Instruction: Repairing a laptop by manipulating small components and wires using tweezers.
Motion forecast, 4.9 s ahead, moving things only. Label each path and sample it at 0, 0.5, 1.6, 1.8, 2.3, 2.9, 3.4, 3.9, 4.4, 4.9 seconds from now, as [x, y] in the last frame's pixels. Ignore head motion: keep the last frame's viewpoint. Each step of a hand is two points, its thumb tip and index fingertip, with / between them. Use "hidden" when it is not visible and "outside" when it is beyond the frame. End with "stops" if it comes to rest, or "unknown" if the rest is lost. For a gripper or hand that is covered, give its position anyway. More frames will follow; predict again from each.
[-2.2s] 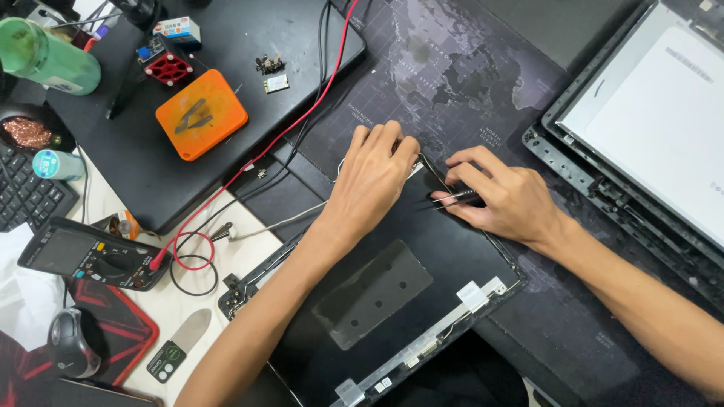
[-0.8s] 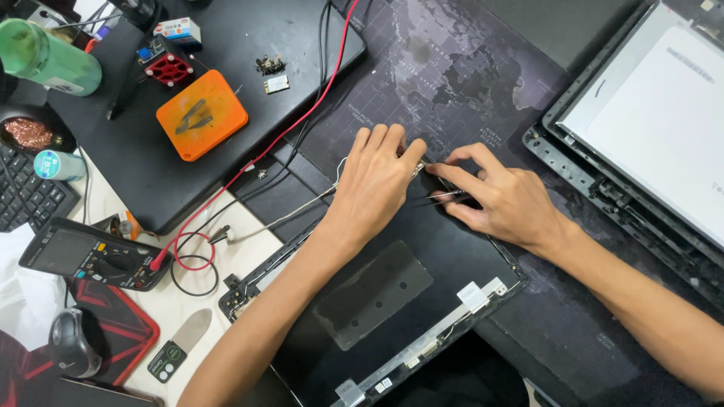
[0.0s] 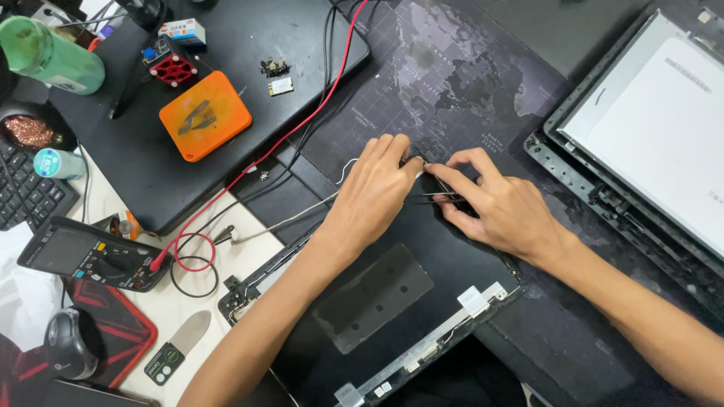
black tweezers: [443, 197] [445, 195] [444, 198] [447, 199] [451, 197] [463, 195] [459, 213] [449, 200] [427, 194] [442, 199]
left hand: [408, 178]/[416, 162] [406, 182]/[410, 169] [409, 173]/[416, 154] [413, 166]/[415, 155] [400, 173]/[409, 165] [394, 173]/[411, 157] [395, 173]/[417, 151] [398, 176]/[420, 154] [404, 171]/[408, 165] [398, 167]/[410, 150]
right hand: [440, 205]/[434, 172] [442, 206]/[434, 168] [443, 205]/[434, 172] [442, 202]/[436, 171] [444, 204]/[435, 175] [442, 202]/[443, 171] [456, 214]/[450, 188] [451, 212]/[437, 171] [437, 207]/[426, 166] [442, 210]/[437, 182]

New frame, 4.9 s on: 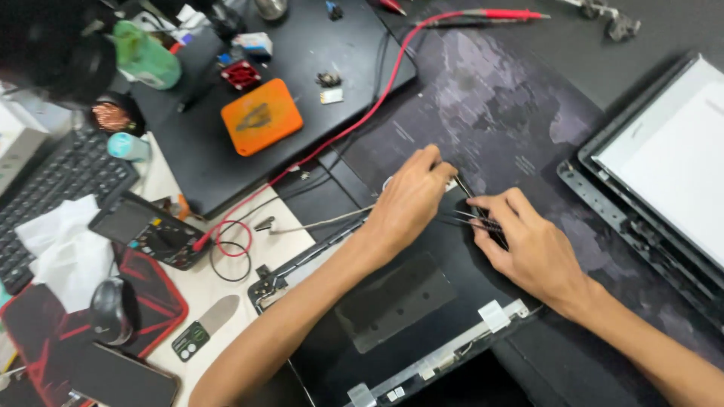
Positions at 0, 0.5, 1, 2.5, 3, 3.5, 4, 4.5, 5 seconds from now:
black tweezers: [477, 220] [479, 193] [473, 195] [506, 202] [455, 216] [450, 226] [445, 227] [449, 223] [448, 220]
grey display cable: [330, 220] [324, 218] [327, 215] [329, 222] [324, 225] [315, 229] [313, 231] [311, 230] [297, 229]
left hand: [437, 186]/[449, 171] [444, 176]/[444, 168] [445, 178]/[445, 170] [431, 193]/[437, 176] [421, 198]/[434, 177] [415, 202]/[427, 184] [412, 207]/[425, 184] [409, 206]/[409, 194] [372, 180]/[383, 165]
right hand: [476, 232]/[474, 204] [482, 211]/[482, 201] [477, 213]/[477, 203] [496, 205]/[502, 192] [457, 226]/[448, 193] [459, 232]/[452, 197] [460, 233]/[454, 208] [461, 231]/[442, 192] [458, 226]/[437, 193]

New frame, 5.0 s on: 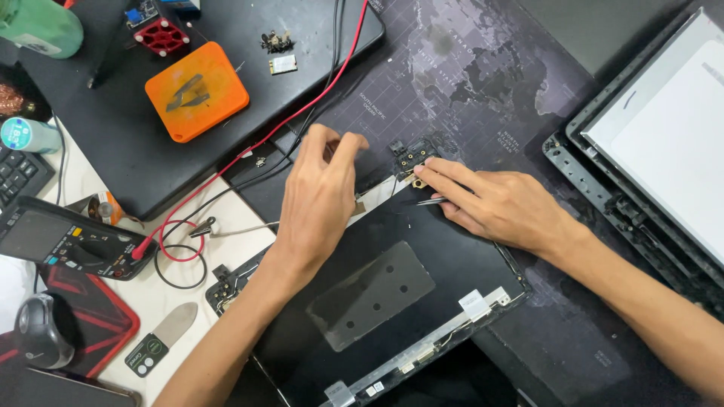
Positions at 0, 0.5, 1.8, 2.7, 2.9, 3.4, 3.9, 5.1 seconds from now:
grey display cable: [266, 225] [275, 223] [287, 259] [334, 238] [335, 234] [341, 227] [279, 246] [260, 260]
left hand: [348, 163]/[359, 145] [387, 188]/[383, 174] [403, 178]/[403, 175] [398, 181]/[410, 192] [399, 185]/[418, 191] [407, 186]/[408, 201] [366, 190]/[362, 166] [378, 168]/[400, 148]
right hand: [443, 206]/[421, 172] [442, 213]/[419, 174] [444, 212]/[425, 177] [444, 210]/[426, 178] [447, 210]/[427, 176] [447, 206]/[425, 171] [444, 206]/[422, 170] [442, 195]/[432, 164]

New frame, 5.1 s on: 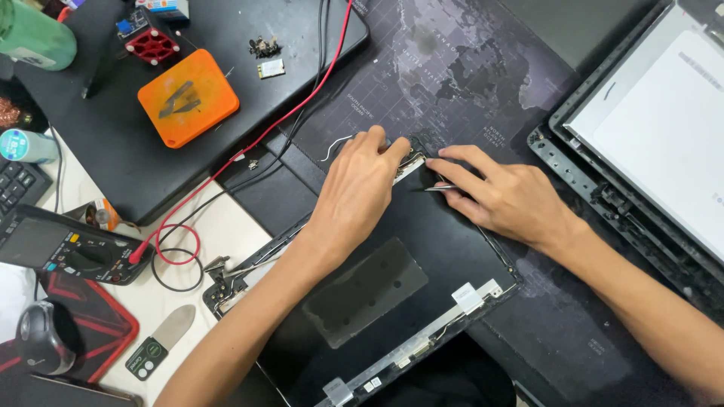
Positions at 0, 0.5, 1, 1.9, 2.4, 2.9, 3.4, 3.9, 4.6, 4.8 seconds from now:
black tweezers: [439, 189] [434, 185] [429, 185] [437, 188] [471, 179] [444, 173] [443, 172] [446, 180] [470, 184] [444, 187]
left hand: [380, 170]/[401, 151] [384, 170]/[403, 150] [393, 170]/[404, 159] [394, 171]/[407, 160] [395, 171]/[406, 161] [397, 171]/[406, 163] [397, 171]/[406, 163] [399, 170]/[406, 164] [395, 174]/[399, 169] [392, 177]/[403, 166]
right hand: [444, 196]/[433, 165] [443, 199]/[431, 164] [443, 200]/[430, 163] [445, 200]/[436, 171] [457, 185]/[464, 166] [447, 190]/[445, 179] [447, 191]/[448, 181] [444, 195]/[451, 180] [457, 190]/[469, 170] [440, 207]/[442, 172]

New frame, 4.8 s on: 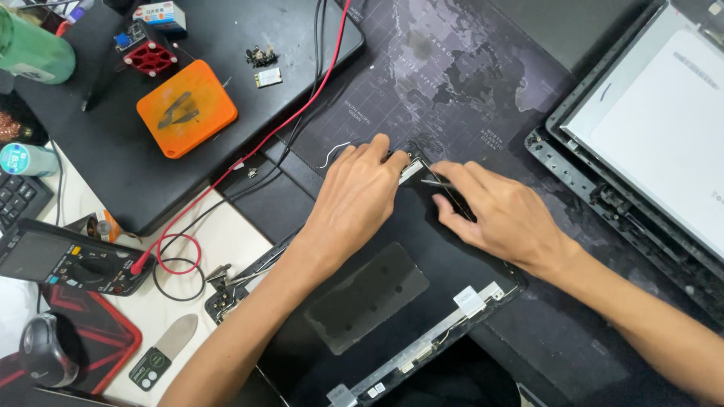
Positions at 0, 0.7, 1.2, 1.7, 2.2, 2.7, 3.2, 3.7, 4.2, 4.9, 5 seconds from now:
black tweezers: [440, 184] [426, 188] [421, 209] [417, 206] [416, 205] [413, 204] [410, 204] [413, 203] [409, 195] stops
grey display cable: [260, 270] [262, 278] [260, 278] [263, 276] [263, 278] [255, 281] [259, 264] [257, 231] [255, 230] [319, 230] [315, 229]
thin white antenna wire: [334, 149] [325, 156] [323, 155] [322, 155] [324, 156] [323, 156] [324, 154] [324, 153] [358, 160] [325, 152] [324, 151]
left hand: [387, 176]/[399, 165] [375, 200]/[396, 167] [374, 201]/[391, 170] [380, 194]/[388, 170] [379, 193]/[388, 174] [367, 187]/[370, 166] [353, 175]/[364, 163] [360, 196]/[342, 180] [352, 176]/[346, 158] [338, 177]/[346, 181] [327, 177]/[332, 186]
right hand: [436, 204]/[437, 170] [424, 204]/[420, 162] [433, 215]/[411, 176] [429, 214]/[409, 179] [429, 212]/[407, 177] [429, 207]/[399, 172] stops

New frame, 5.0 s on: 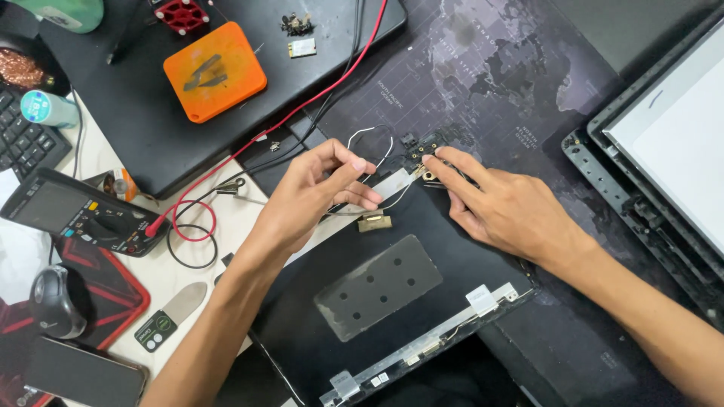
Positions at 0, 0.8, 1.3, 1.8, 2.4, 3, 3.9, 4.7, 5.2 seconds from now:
black tweezers: [436, 185] [435, 183] [433, 180] [429, 174] [426, 171] [427, 179] [423, 181] stops
grey display cable: [337, 213] [294, 208] [295, 207] [292, 209] [292, 205] [290, 206] stops
left hand: [358, 160]/[360, 170] [407, 167]/[405, 157] [407, 164]/[403, 160] [398, 166]/[400, 159] [407, 165]/[403, 151] [395, 162]/[402, 141] [400, 146]/[397, 138] [399, 141]/[394, 134] [400, 139]/[397, 134]
right hand: [456, 201]/[430, 161] [454, 197]/[430, 159] [454, 197]/[431, 158] [449, 196]/[421, 154] [444, 190]/[422, 155] [445, 188]/[428, 155] [442, 198]/[421, 159] [442, 199]/[415, 162] [439, 198]/[414, 160]

